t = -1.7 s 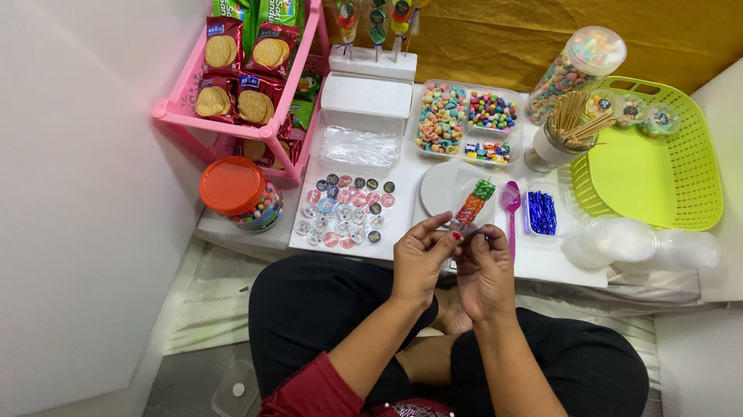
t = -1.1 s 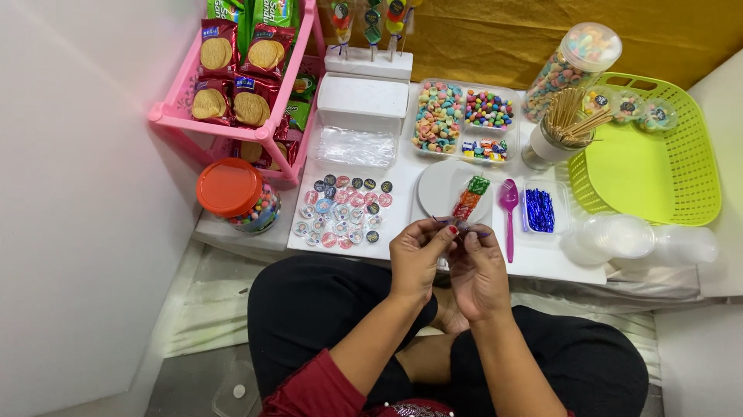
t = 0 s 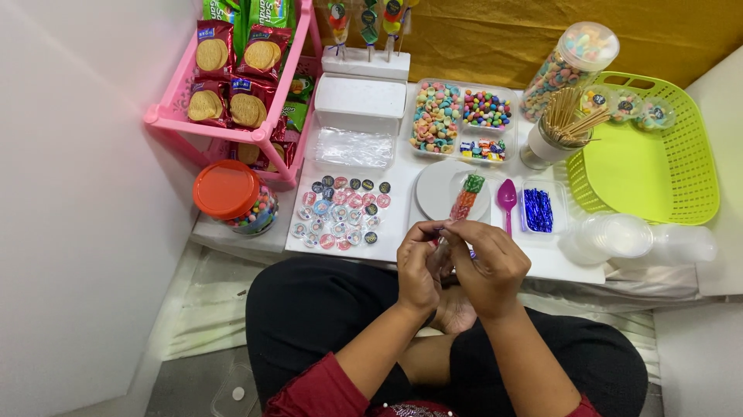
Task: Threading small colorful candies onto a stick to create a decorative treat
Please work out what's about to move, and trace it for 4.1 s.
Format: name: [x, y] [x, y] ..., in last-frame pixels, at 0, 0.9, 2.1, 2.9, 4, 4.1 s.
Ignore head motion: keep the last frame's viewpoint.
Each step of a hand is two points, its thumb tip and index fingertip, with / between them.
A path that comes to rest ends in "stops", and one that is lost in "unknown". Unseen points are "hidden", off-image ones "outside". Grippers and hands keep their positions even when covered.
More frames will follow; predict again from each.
candy skewer in clear wrapper: [464, 203] [448, 206] [451, 213] [464, 222] [452, 210] [455, 211]
left hand: [437, 242]/[446, 229] [428, 221]/[435, 232] [439, 226]/[430, 224] [452, 230]/[453, 238] [444, 223]/[438, 223] [440, 223]/[434, 224]
right hand: [448, 223]/[447, 228] [442, 233]/[443, 236] [453, 224]/[455, 230] [459, 234]/[467, 230] [454, 229]/[456, 230] [452, 229]/[457, 233]

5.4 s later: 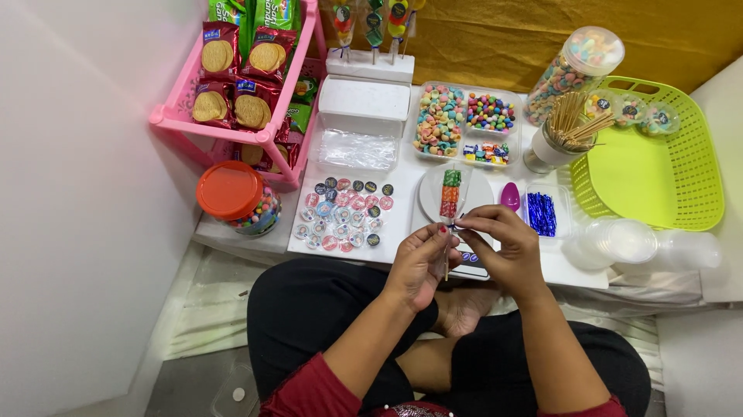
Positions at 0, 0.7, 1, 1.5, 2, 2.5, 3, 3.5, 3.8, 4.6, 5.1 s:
candy skewer in clear wrapper: [449, 200] [458, 202] [471, 214] [459, 208] [468, 214] [451, 236] [454, 245] [444, 249] [452, 249] [450, 229] [399, 194]
blue twist tie: [453, 227] [457, 230] [460, 230] [464, 230] [466, 239] [451, 258] [455, 264] [442, 268] [448, 268] hidden hidden
left hand: [447, 228]/[448, 230] [453, 230]/[453, 231] [461, 235]/[458, 234] [451, 232]/[451, 232] [448, 232]/[441, 212] [438, 222]/[438, 217] [440, 225]/[441, 224] [432, 222]/[437, 228] [439, 223]/[442, 226] [460, 243]/[451, 235] [412, 208]/[400, 206]
right hand: [459, 233]/[459, 222] [463, 228]/[462, 228] [466, 230]/[465, 235] [485, 215]/[476, 208] [478, 219]/[476, 214] [466, 232]/[457, 230] [474, 223]/[469, 227] [478, 227]/[465, 224] [473, 224]/[473, 223] [475, 225]/[473, 212] [424, 274]/[439, 244]

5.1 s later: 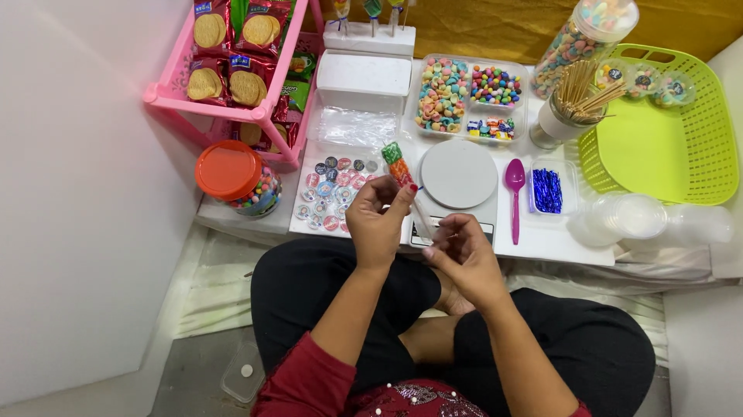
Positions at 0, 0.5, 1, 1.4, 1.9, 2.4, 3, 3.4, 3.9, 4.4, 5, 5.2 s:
candy skewer in clear wrapper: [399, 171] [391, 172] [420, 185] [456, 216] [453, 213] [455, 192] stops
blue twist tie: hidden hidden [440, 203] [447, 218] [454, 233] [455, 210] [450, 210] [446, 210] stops
round white sticker: [376, 204] [376, 204] [376, 204] [376, 204] [376, 204] [376, 204] [376, 204] [376, 204] [374, 203] [372, 202] [453, 184] [449, 186]
left hand: [412, 185]/[399, 183] [408, 181]/[392, 182] [428, 195]/[418, 189] [459, 234]/[449, 217] [441, 187]/[441, 188] [444, 170]/[446, 171] [442, 194]/[440, 186] [345, 185]/[350, 169] [340, 197]/[348, 185] [343, 195]/[348, 182] [422, 191]/[423, 180] [444, 194]/[444, 182]
right hand: [425, 253]/[441, 222] [427, 232]/[428, 232] [468, 204]/[461, 189] [478, 191]/[478, 188] [468, 187]/[468, 187] [465, 174]/[468, 172] [461, 181]/[461, 174] [411, 190]/[408, 184] [364, 201]/[355, 198] [375, 201]/[377, 196] [459, 186]/[458, 180] [459, 186]/[457, 180]

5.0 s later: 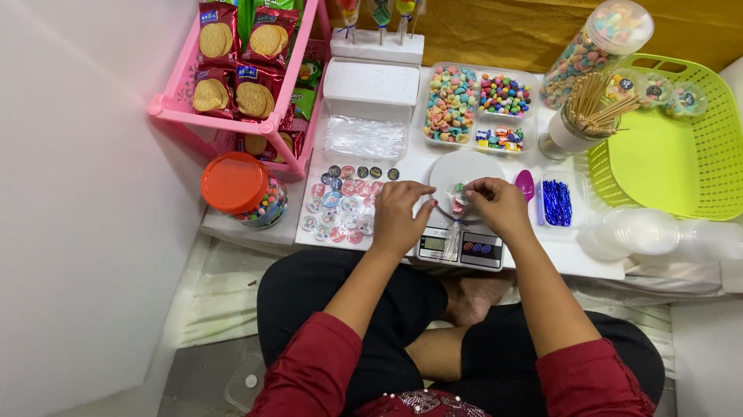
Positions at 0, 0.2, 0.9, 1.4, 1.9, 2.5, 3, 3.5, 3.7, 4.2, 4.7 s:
left hand: [431, 203]/[432, 192] [453, 205]/[453, 194] [453, 207]/[452, 194] [446, 201]/[456, 193] [450, 204]/[455, 197] [414, 174]/[413, 163] [347, 173]/[351, 160] [347, 198]/[351, 180] stops
right hand: [468, 196]/[466, 190] [467, 197]/[466, 190] [463, 200]/[465, 192] [472, 200]/[470, 193] [461, 208]/[463, 197] [406, 206]/[407, 205] [385, 218]/[379, 219] [376, 197]/[372, 190] [370, 188]/[360, 182] [364, 190]/[361, 188] [371, 189]/[371, 189]

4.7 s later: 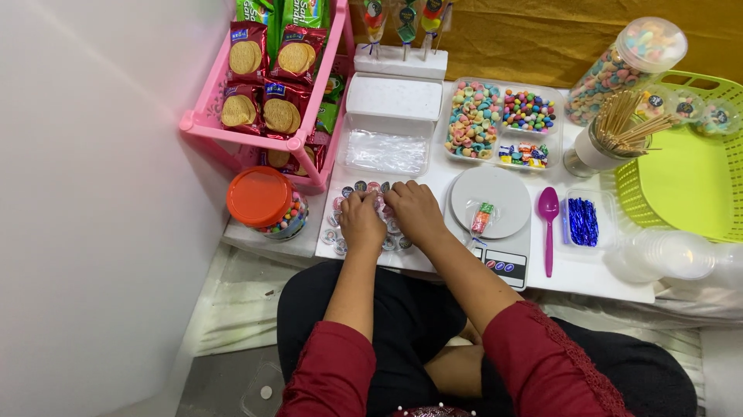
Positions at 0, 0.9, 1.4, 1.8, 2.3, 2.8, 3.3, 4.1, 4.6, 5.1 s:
round pink sticker: [381, 203] [457, 210] [494, 213] [484, 216] [483, 214] [486, 215] [488, 218] [487, 218] [487, 219] [493, 208]
left hand: [372, 213]/[376, 196] [455, 213]/[450, 213] [487, 214]/[481, 211] [473, 214]/[469, 218] [472, 208]/[470, 213] [480, 228]/[473, 213] [478, 223]/[480, 220] [481, 222]/[477, 207] [476, 226]/[467, 207] [491, 205]/[488, 201]
right hand: [393, 202]/[392, 201] [463, 212]/[463, 209] [499, 214]/[501, 213] [491, 217]/[490, 217] [494, 216]/[492, 217] [494, 219]/[493, 223] [493, 221]/[495, 226] [498, 220]/[502, 211] [489, 219]/[501, 212] [499, 201]/[503, 193]

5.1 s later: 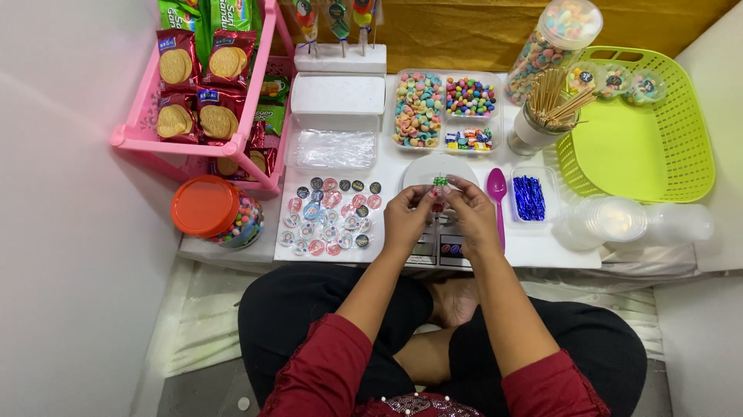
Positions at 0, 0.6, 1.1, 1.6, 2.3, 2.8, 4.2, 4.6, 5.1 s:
candy skewer in clear wrapper: [439, 198] [437, 197] [436, 203] [436, 210] [435, 213] [440, 210] [442, 215] [440, 212] [439, 223]
round pink sticker: [439, 195] [437, 194] [435, 200] [436, 206] [434, 209] [440, 207] [440, 212] [438, 210] [438, 217]
left hand: [436, 192]/[435, 189] [430, 190]/[430, 188] [437, 201]/[428, 188] [429, 198]/[429, 198] [429, 199]/[429, 200] [442, 210]/[430, 188] [438, 215]/[424, 190] [432, 209]/[424, 191] [438, 213]/[433, 206]
right hand: [442, 187]/[447, 179] [433, 196]/[440, 180] [435, 202]/[442, 185] [442, 198]/[442, 197] [432, 205]/[440, 198] [444, 199]/[443, 194] [452, 200]/[446, 198] [439, 207]/[441, 202] [447, 205]/[445, 195]

